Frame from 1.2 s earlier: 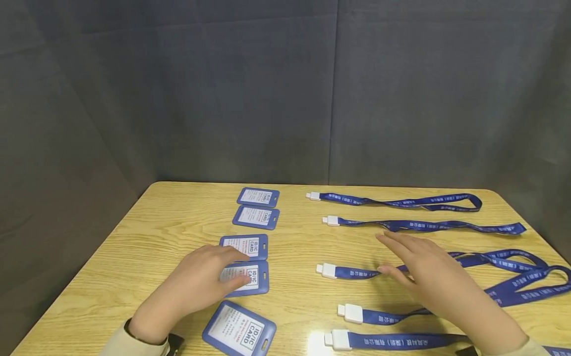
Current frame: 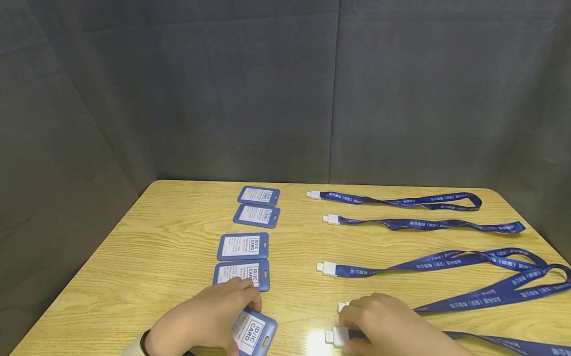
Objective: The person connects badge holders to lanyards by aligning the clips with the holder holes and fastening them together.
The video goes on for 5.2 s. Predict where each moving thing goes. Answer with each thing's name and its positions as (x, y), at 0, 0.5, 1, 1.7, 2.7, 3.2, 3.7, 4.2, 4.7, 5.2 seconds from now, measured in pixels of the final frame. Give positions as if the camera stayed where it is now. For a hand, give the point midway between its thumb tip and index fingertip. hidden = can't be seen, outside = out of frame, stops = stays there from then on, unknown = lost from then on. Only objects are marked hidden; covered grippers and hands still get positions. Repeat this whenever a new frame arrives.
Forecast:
blue ID badge holder: (244, 330) (251, 324) (254, 318) (254, 317) (261, 317) (262, 317) (262, 317) (262, 316) (258, 319) (254, 320)
blue lanyard with white clip: (473, 337) (469, 338) (459, 336) (446, 334) (441, 333) (442, 332) (444, 333) (444, 333) (440, 332) (391, 325)
left hand: (252, 328) (263, 319) (269, 314) (270, 313) (271, 316) (273, 317) (273, 317) (274, 316) (275, 305) (275, 272)
right hand: (340, 330) (337, 327) (319, 318) (306, 312) (303, 312) (299, 313) (298, 311) (297, 310) (299, 305) (308, 289)

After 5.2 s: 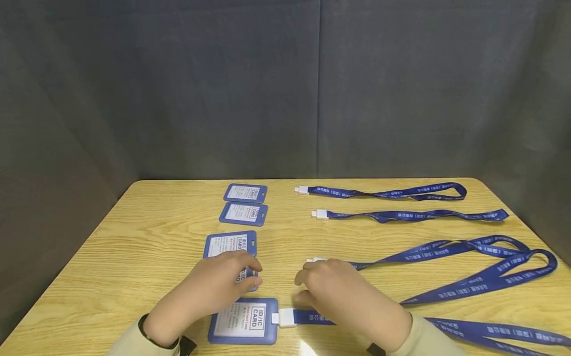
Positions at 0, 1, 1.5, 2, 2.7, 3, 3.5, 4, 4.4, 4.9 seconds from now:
blue ID badge holder: (241, 276) (231, 276) stops
blue lanyard with white clip: (457, 290) (457, 290) (458, 289) (460, 284) (452, 280) (446, 281) (429, 283) (414, 280) (407, 278) (402, 277)
left hand: (263, 271) (241, 269) stops
right hand: (298, 287) (340, 290) (338, 298) (335, 287) (329, 283) (321, 281) (307, 274) (293, 270) (284, 268) (280, 262)

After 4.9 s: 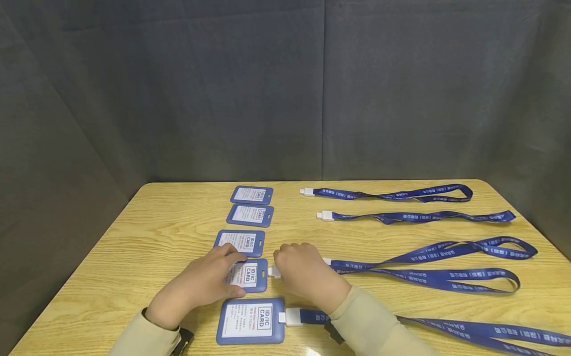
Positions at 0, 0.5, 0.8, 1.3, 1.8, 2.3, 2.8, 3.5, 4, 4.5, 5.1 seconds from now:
left hand: (250, 270) (250, 270) (249, 270) (248, 272) (248, 273) (249, 273) (249, 273) (250, 272) (249, 272) (259, 243) (257, 229)
right hand: (286, 262) (283, 264) (282, 266) (281, 266) (281, 266) (279, 268) (274, 269) (277, 269) (283, 260) (291, 249) (307, 245)

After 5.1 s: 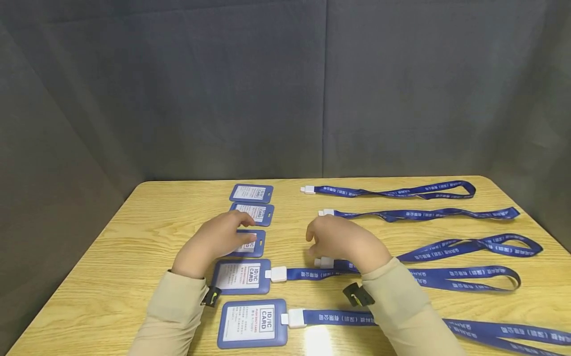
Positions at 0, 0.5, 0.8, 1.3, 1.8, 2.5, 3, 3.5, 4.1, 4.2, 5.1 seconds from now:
blue lanyard with white clip: (428, 251) (428, 251) (428, 251) (428, 251) (422, 246) (397, 239) (386, 236) stops
left hand: (258, 229) (250, 233) (247, 235) (249, 238) stops
right hand: (309, 245) (323, 248) (322, 255) (322, 251) (313, 243) (289, 232) (280, 234) (280, 235) (278, 233) (278, 233) (274, 235)

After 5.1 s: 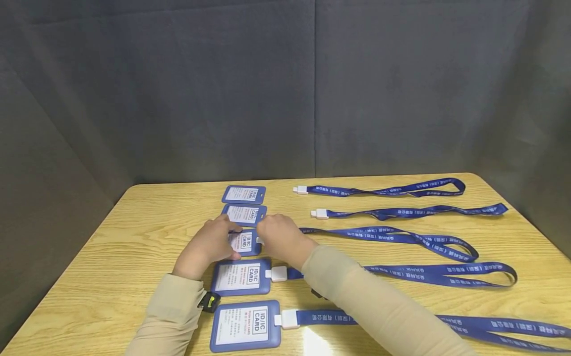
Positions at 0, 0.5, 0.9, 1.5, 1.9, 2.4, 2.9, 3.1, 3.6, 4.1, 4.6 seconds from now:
blue lanyard with white clip: (370, 234) (370, 233) (369, 233) (370, 232) (392, 232) stops
blue lanyard with white clip: (406, 213) (406, 213) (406, 213) (406, 213) (406, 213) (406, 213) (406, 213) (406, 212) (409, 212) (390, 209) (378, 208)
left hand: (245, 239) (245, 240) (245, 240) (245, 231) (248, 224) (254, 211) (252, 212) stops
right hand: (267, 235) (263, 239) (265, 240) (268, 232) (284, 218) (303, 211) (318, 207) (320, 208) (321, 214) (301, 208) (288, 207)

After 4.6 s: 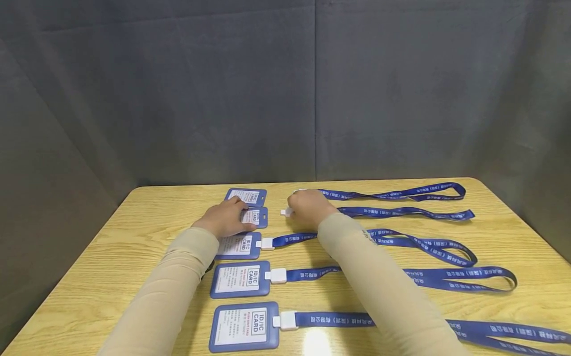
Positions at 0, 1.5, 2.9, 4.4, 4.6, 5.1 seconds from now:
blue lanyard with white clip: (376, 212) (363, 212) stops
right hand: (292, 209) (280, 214) (274, 215) (275, 215) (276, 216) (289, 205)

